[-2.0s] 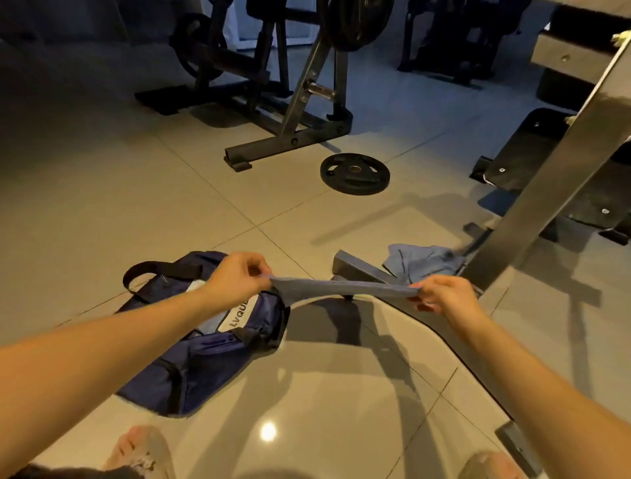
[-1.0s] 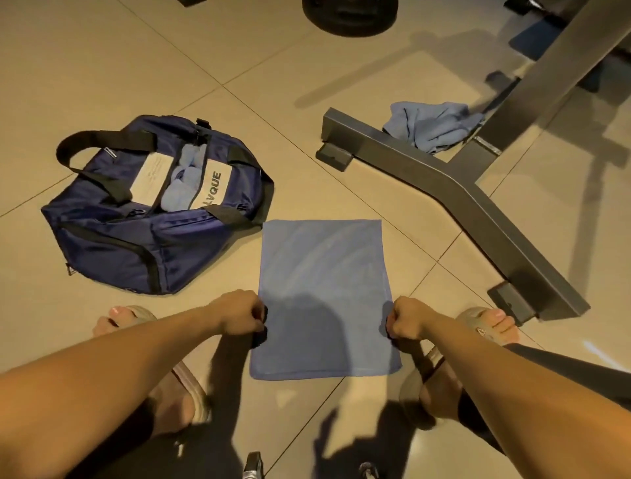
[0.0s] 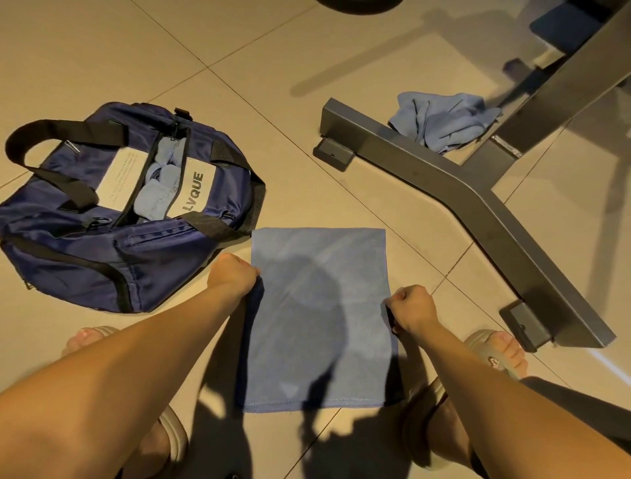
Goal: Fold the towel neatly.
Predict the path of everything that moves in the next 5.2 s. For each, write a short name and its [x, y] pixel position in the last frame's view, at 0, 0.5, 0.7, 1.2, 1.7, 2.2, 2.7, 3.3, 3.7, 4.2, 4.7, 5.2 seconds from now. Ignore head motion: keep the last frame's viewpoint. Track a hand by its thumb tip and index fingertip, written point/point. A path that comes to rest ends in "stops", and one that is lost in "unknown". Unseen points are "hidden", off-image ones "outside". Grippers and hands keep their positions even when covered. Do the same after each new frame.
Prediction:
blue towel: [319, 317] [325, 318] [324, 318] [324, 292] [320, 292] [321, 290] [321, 288] [320, 291] [320, 292] [324, 296] [323, 288] [323, 299]
left hand: [256, 268]/[252, 274] [265, 241]/[267, 228] [262, 240]/[260, 227] [254, 218]/[262, 198] [292, 264]/[287, 238] [291, 289]/[287, 244] [306, 373]/[298, 361] [302, 383]/[299, 377] [300, 345]/[289, 326] [273, 236]/[277, 206] [278, 215]/[272, 211] [239, 237]/[256, 235]
right hand: [395, 306]/[394, 315] [386, 250]/[392, 241] [378, 248]/[385, 244] [405, 223]/[402, 230] [389, 336]/[394, 339] [407, 364]/[407, 364] [404, 362]/[406, 365] [405, 362]/[407, 361] [387, 326]/[383, 331] [377, 226]/[386, 212] [391, 215]/[391, 212] [415, 255]/[407, 252]

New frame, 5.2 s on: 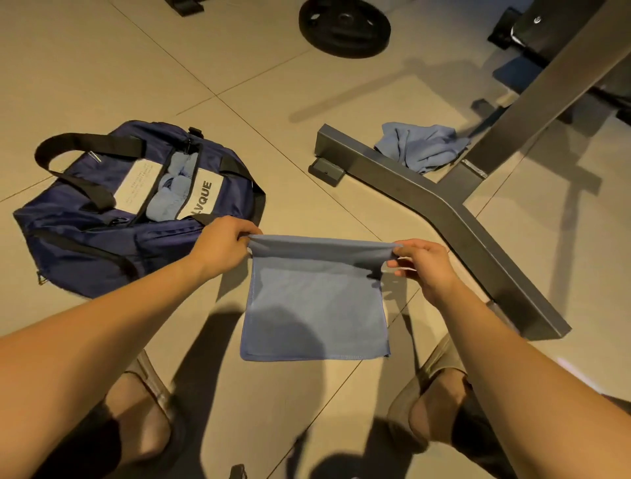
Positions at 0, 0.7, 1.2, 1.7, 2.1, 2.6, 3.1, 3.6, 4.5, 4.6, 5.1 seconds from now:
blue towel: [317, 292] [315, 320] [317, 320] [319, 320] [317, 319] [323, 303] [328, 294] [330, 298] [325, 305] [325, 306] [322, 314]
left hand: [244, 236]/[259, 236] [238, 349]/[249, 342] [258, 330]/[257, 326] [269, 309]/[263, 287] [267, 300]/[256, 290] [267, 291]/[258, 289] [263, 320]/[252, 321] [270, 355]/[279, 327] [270, 334]/[269, 336] [266, 333]/[266, 333] [261, 323]/[263, 321]
right hand: [397, 254]/[390, 252] [381, 338]/[377, 345] [384, 329]/[378, 329] [392, 320]/[392, 316] [371, 305]/[380, 309] [378, 272]/[388, 261] [279, 354]/[294, 346] [307, 364]/[303, 367] [309, 367]/[299, 365] [310, 363]/[306, 367] [317, 367]/[315, 379]

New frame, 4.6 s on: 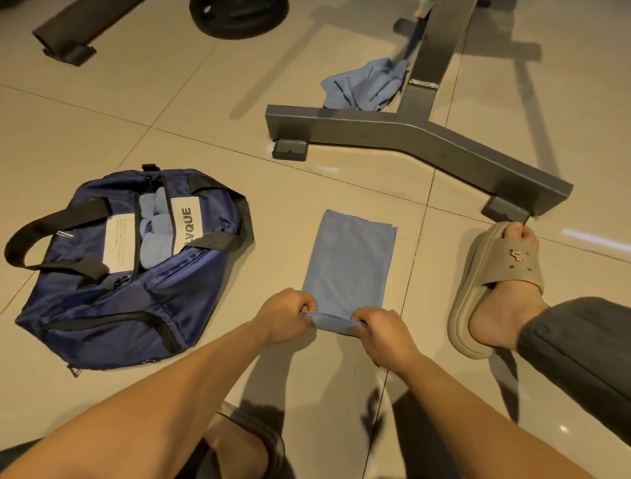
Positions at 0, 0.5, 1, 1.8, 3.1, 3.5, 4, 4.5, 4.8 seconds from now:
blue towel: [349, 270] [350, 278] [350, 276] [352, 270] [355, 259] [353, 253] [352, 247] [350, 239] [351, 235]
left hand: [308, 319]/[308, 319] [299, 313]/[300, 310] [309, 338]/[319, 330] [316, 304]/[316, 305] [324, 278]/[324, 278] [325, 267]/[324, 270] [333, 261]/[325, 268] [330, 238]/[323, 241] [333, 241]/[332, 236]
right hand: [360, 326]/[359, 332] [368, 326]/[372, 338] [367, 327]/[373, 334] [363, 315]/[365, 317] [376, 289]/[373, 293] [368, 292]/[368, 283] [367, 276]/[372, 266] [367, 256]/[372, 245] [369, 240]/[372, 241]

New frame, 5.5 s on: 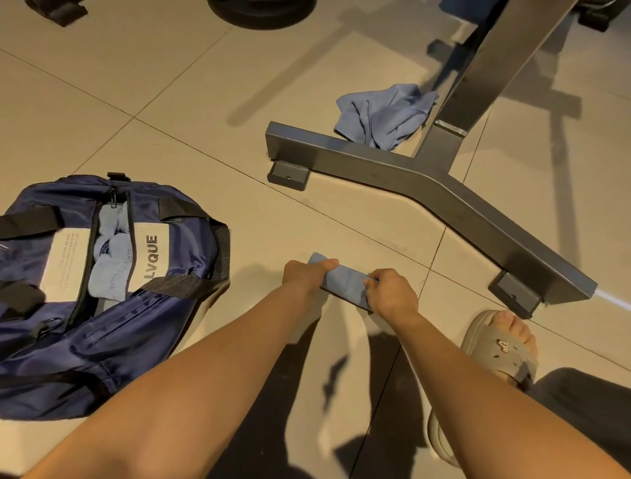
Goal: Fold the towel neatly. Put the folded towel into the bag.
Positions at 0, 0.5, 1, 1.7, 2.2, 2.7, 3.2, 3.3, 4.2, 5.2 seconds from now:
blue towel: [344, 282] [346, 282] [214, 243] outside [69, 270] [77, 288] [83, 289] [94, 292] [75, 329] [110, 337]
navy duffel bag: [104, 293] [104, 293] [104, 293] [104, 293] [104, 293] [100, 297] [93, 297] [91, 297] [84, 291] [69, 301]
left hand: [335, 259]/[310, 268] [345, 244]/[338, 235] [206, 135]/[196, 155] outside [37, 272]/[30, 243] [36, 289]/[28, 276] [42, 290]/[39, 274] [58, 293]/[57, 277] [57, 325]/[62, 320] [102, 343]/[78, 333]
right hand: [369, 281]/[368, 287] [349, 256]/[339, 246] [204, 218]/[202, 215] outside [97, 273]/[113, 271] [121, 280]/[114, 277] [148, 284]/[140, 286] [153, 288]/[146, 290] [102, 406]/[85, 413] [127, 347]/[128, 350]

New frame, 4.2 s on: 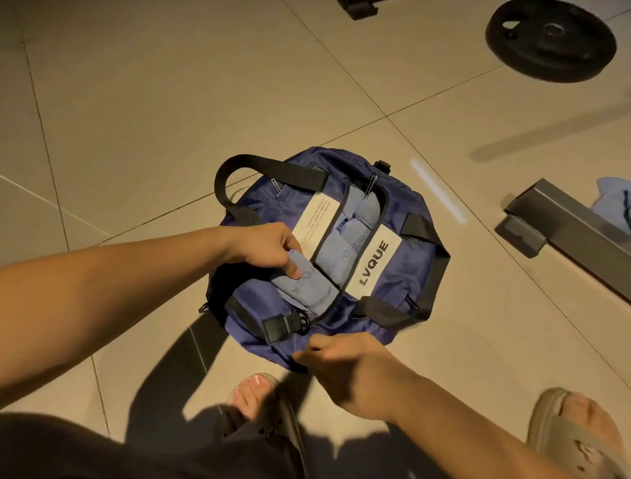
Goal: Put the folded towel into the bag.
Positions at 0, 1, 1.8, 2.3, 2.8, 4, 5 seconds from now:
blue towel: [307, 284] [323, 305] [303, 301] [303, 293] [300, 293] [305, 286] [297, 273]
left hand: [297, 274]/[301, 272] [314, 307]/[301, 287] [308, 296]/[295, 277] [301, 266]/[319, 254] [298, 266]/[290, 263] [301, 272]/[319, 240] [292, 263]/[298, 237]
right hand: [324, 374]/[308, 371] [359, 333]/[357, 335] [341, 312]/[301, 288] [315, 311]/[306, 288] [313, 306]/[302, 292] [318, 296]/[304, 290] [301, 278]/[297, 292]

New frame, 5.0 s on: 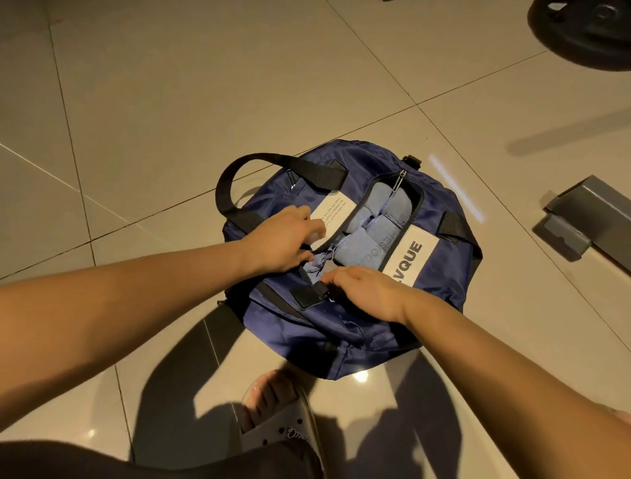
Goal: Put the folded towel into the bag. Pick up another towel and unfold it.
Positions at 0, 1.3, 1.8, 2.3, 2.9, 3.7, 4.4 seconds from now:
blue towel: [320, 268] [318, 298] [324, 291] [309, 260] [308, 264] [339, 278] [339, 278]
navy duffel bag: [350, 258] [349, 260] [351, 259] [353, 259] [354, 259] [342, 266] [357, 272]
left hand: [315, 257]/[322, 230] [301, 331]/[304, 304] [314, 284]/[308, 271] [283, 225]/[269, 249] [290, 231]/[297, 214] [326, 263]/[314, 233] [432, 191]/[411, 187]
right hand: [327, 273]/[319, 287] [320, 306]/[337, 294] [333, 265]/[345, 269] [297, 254]/[311, 238] [321, 242]/[330, 237] [438, 248]/[410, 247] [618, 228]/[592, 232]

